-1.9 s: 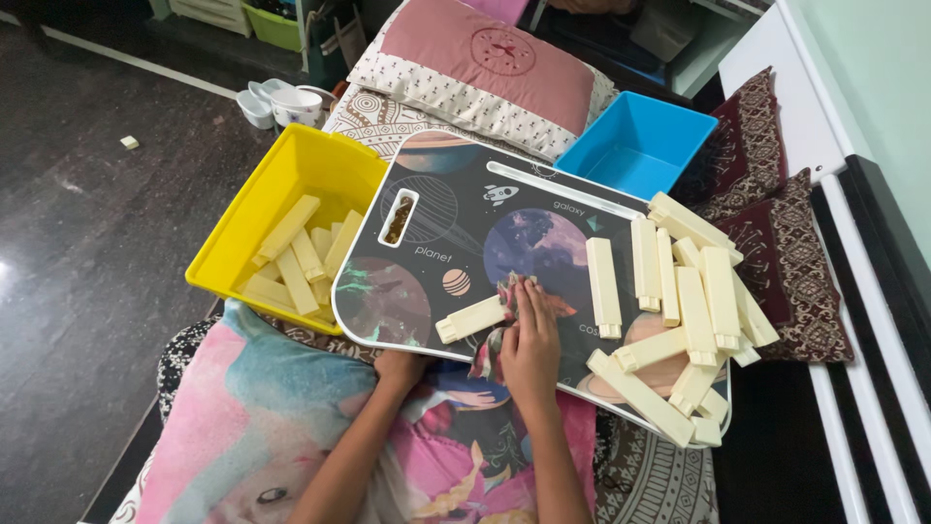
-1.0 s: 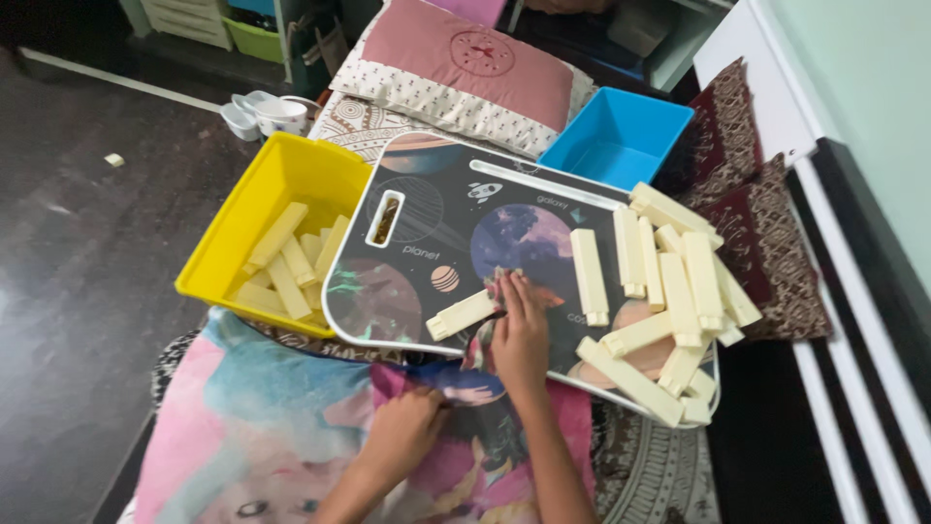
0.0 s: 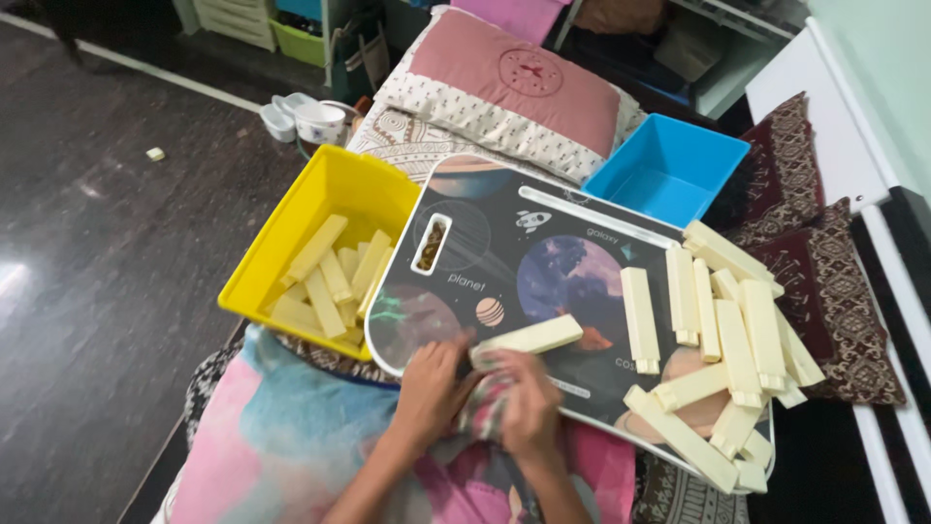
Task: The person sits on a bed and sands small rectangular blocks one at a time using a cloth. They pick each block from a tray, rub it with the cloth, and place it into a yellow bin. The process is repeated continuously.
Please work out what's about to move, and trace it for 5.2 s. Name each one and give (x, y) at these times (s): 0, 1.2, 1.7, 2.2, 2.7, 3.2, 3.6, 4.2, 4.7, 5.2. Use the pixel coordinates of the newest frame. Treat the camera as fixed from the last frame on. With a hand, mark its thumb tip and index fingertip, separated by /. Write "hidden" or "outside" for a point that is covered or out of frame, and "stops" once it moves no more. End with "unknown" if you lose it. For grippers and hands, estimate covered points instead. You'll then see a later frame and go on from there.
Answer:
pink checkered cloth: (490, 400) (503, 389) (536, 365) (476, 399) (503, 368) (566, 361) (545, 358) (494, 399) (549, 378) (544, 380)
cream rectangular block: (528, 341) (508, 329) (513, 345) (524, 341) (527, 339) (531, 352) (518, 350) (536, 346) stops
left hand: (476, 371)/(467, 338) (478, 380)/(467, 347) (479, 382)/(474, 350) (464, 390)/(466, 348) (480, 378)/(472, 363) (482, 380)/(475, 364) (480, 377)/(474, 347) (468, 396)/(461, 377) (460, 397)/(440, 361) (458, 394)/(434, 370)
right hand: (521, 385)/(501, 358) (519, 367)/(523, 319) (565, 350)/(563, 305) (498, 398)/(479, 379) (533, 373)/(517, 339) (602, 360)/(597, 317) (564, 358)/(561, 315) (523, 393)/(506, 366) (589, 376)/(581, 346) (584, 374)/(574, 345)

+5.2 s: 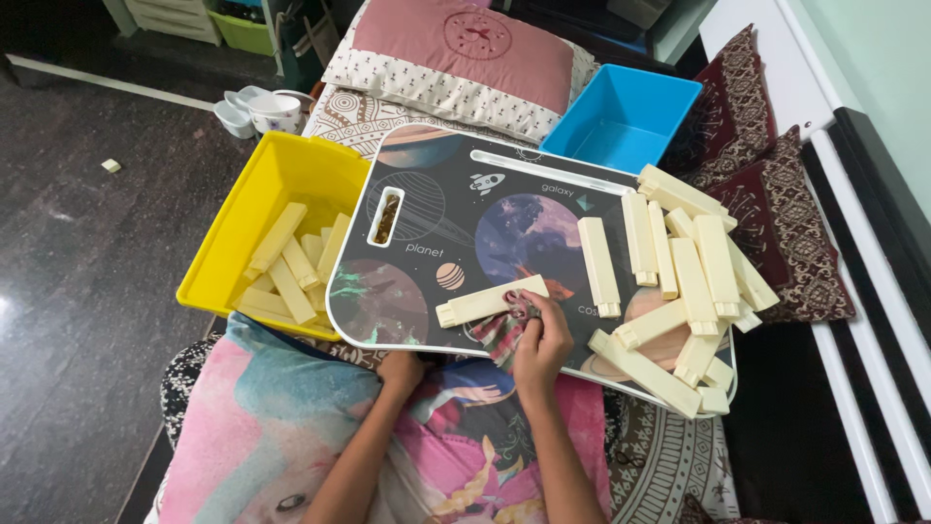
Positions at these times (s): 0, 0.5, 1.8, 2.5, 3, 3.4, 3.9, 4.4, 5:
pink checkered cloth: (503, 329) (504, 333) (427, 321) (523, 299) (500, 303) (426, 331) (491, 312) (453, 314) (433, 322)
cream rectangular block: (492, 301) (493, 304) (480, 286) (483, 305) (474, 317) (487, 296) (463, 303) (469, 295) (480, 289)
left hand: (436, 361)/(412, 342) (433, 336)/(417, 330) (420, 328)/(416, 288) (439, 322)/(427, 317) (454, 352)/(436, 318) (432, 336)/(422, 306) (436, 334)/(416, 313) (426, 334)/(422, 310) (431, 333)/(419, 317)
right hand: (541, 320)/(528, 293) (539, 324)/(529, 297) (445, 330)/(430, 295) (543, 303)/(545, 265) (520, 310)/(518, 269) (447, 342)/(432, 324) (506, 313)/(501, 273) (474, 320)/(468, 287) (449, 335)/(426, 308)

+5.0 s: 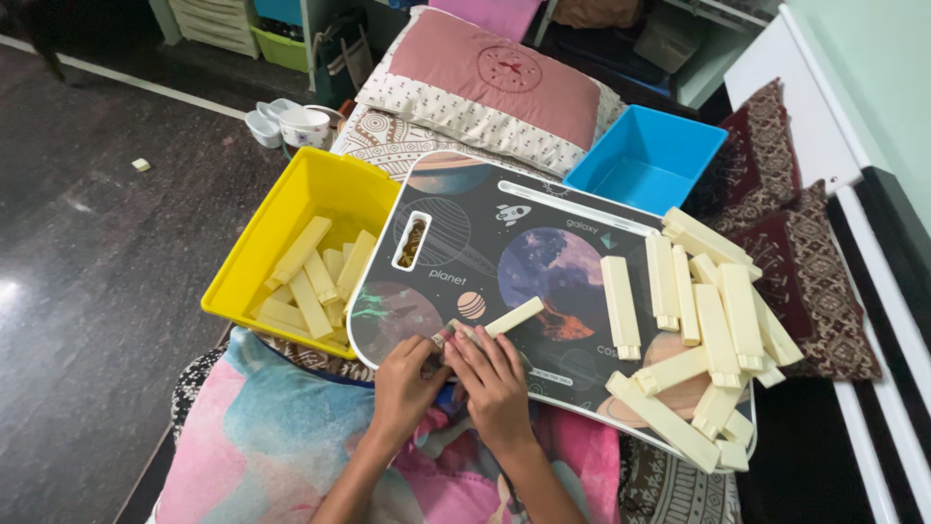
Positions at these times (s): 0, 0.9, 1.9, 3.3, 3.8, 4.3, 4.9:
pink checkered cloth: (454, 357) (517, 344) (440, 355) (525, 363) (524, 370) (516, 363) (533, 344)
cream rectangular block: (500, 323) (487, 335) (501, 316) (339, 240) stops
cream rectangular block: (621, 307) (621, 307) (621, 307) (621, 307) (624, 305) (543, 298) (519, 311)
left hand: (449, 366)/(438, 350) (451, 363)/(443, 335) (443, 362)/(437, 342) (586, 310)/(615, 272) (581, 292)/(624, 265) (500, 308)/(516, 280) (436, 384)/(417, 368)
right hand: (469, 372)/(448, 342) (536, 352)/(539, 314) (466, 374)/(440, 342) (549, 356)/(547, 327) (554, 361)/(545, 335) (567, 368)/(571, 333) (570, 356)/(587, 329)

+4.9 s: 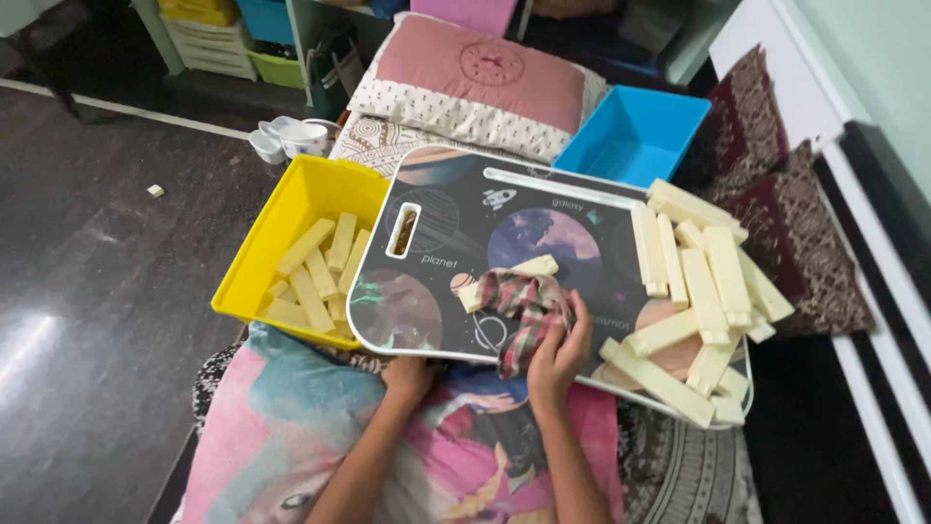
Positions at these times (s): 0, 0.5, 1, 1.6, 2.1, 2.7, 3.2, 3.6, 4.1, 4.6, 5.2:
pink checkered cloth: (524, 313) (515, 311) (518, 316) (537, 312) (525, 246) (519, 251) (480, 307) (484, 303) (508, 291) (522, 290) (516, 290)
cream rectangular block: (509, 281) (509, 281) (509, 281) (501, 270) (490, 267) (495, 265) (499, 277) (490, 293) stops
left hand: (440, 367)/(420, 354) (443, 369)/(423, 345) (440, 368)/(421, 349) (473, 297)/(460, 250) (459, 301)/(453, 268) (457, 300)/(452, 268) (456, 317)/(448, 288) (457, 333)/(444, 305) (457, 329)/(445, 302) stops
right hand: (559, 321)/(574, 294) (552, 317)/(569, 291) (551, 321)/(567, 294) (576, 305)/(576, 313) (526, 258)/(529, 225) (491, 281)/(497, 243) (467, 330)/(456, 298) (473, 321)/(468, 288) (505, 309)/(509, 268) (525, 313)/(526, 264) (512, 305)/(517, 262)

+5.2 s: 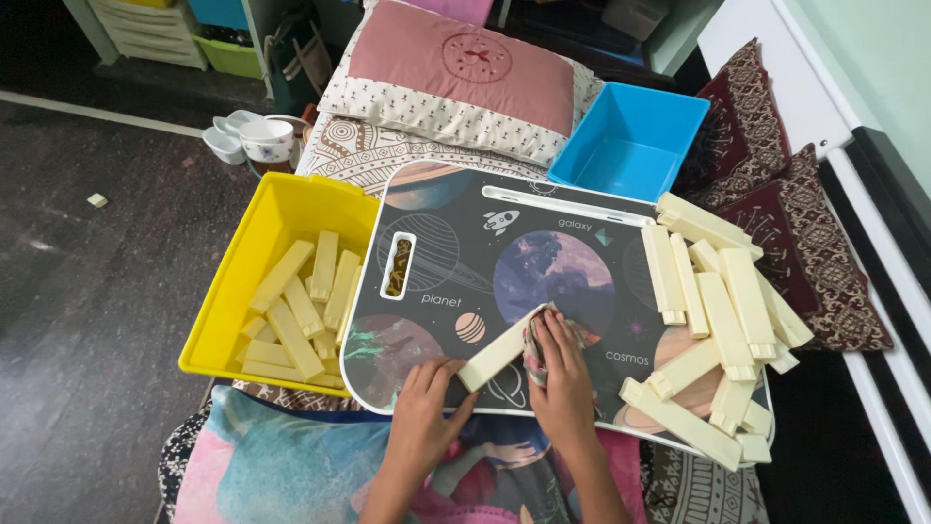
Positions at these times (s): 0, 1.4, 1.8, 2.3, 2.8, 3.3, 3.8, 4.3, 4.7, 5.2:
pink checkered cloth: (538, 349) (517, 356) (512, 359) (510, 356) (512, 358) (517, 356) (514, 357) (516, 355) (529, 342) (480, 366)
cream rectangular block: (505, 348) (517, 361) (515, 363) (514, 362) (517, 363) (520, 363) (517, 361) (518, 365) (515, 356) (517, 346)
right hand: (533, 365)/(539, 318) (494, 382)/(490, 344) (494, 383)/(490, 347) (498, 389)/(489, 345) (501, 391)/(493, 348) (501, 388)/(496, 347) (499, 381)/(495, 346) (501, 375)/(498, 345) (516, 366)/(509, 332) (483, 401)/(471, 360)

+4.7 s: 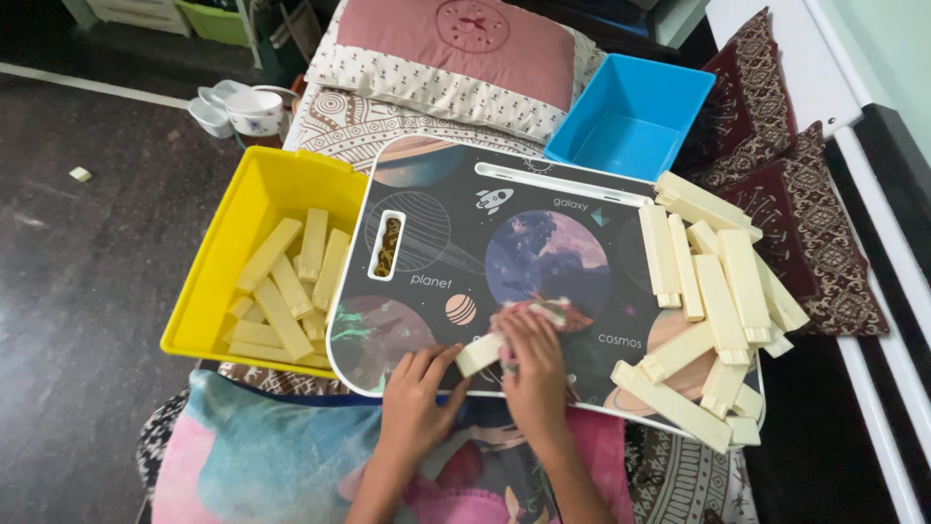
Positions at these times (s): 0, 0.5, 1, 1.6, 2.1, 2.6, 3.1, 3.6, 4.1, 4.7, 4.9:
pink checkered cloth: (524, 323) (473, 347) (531, 322) (532, 316) (533, 317) (526, 312) (512, 308) (468, 379) (444, 358) (457, 345) (476, 344)
cream rectangular block: (509, 338) (512, 327) (492, 336) (492, 334) (495, 334) (485, 330) (483, 328) (498, 333) (506, 348) (508, 331) (503, 335)
left hand: (466, 381)/(458, 344) (453, 387)/(448, 343) (428, 377)/(417, 356) (419, 372)/(414, 364) (420, 357)/(411, 340) (456, 369)/(444, 324) (452, 372)/(450, 329) (445, 376)/(433, 314) (446, 382)/(436, 348) (455, 376)/(433, 333) (461, 373)/(435, 341)
right hand: (510, 348)/(504, 313) (476, 382)/(464, 341) (534, 341)/(535, 307) (531, 336)/(534, 308) (532, 338)/(535, 309) (522, 336)/(528, 299) (501, 342)/(503, 302) (484, 387)/(474, 359) (438, 375)/(444, 330) (470, 372)/(458, 356) (486, 363)/(486, 340)

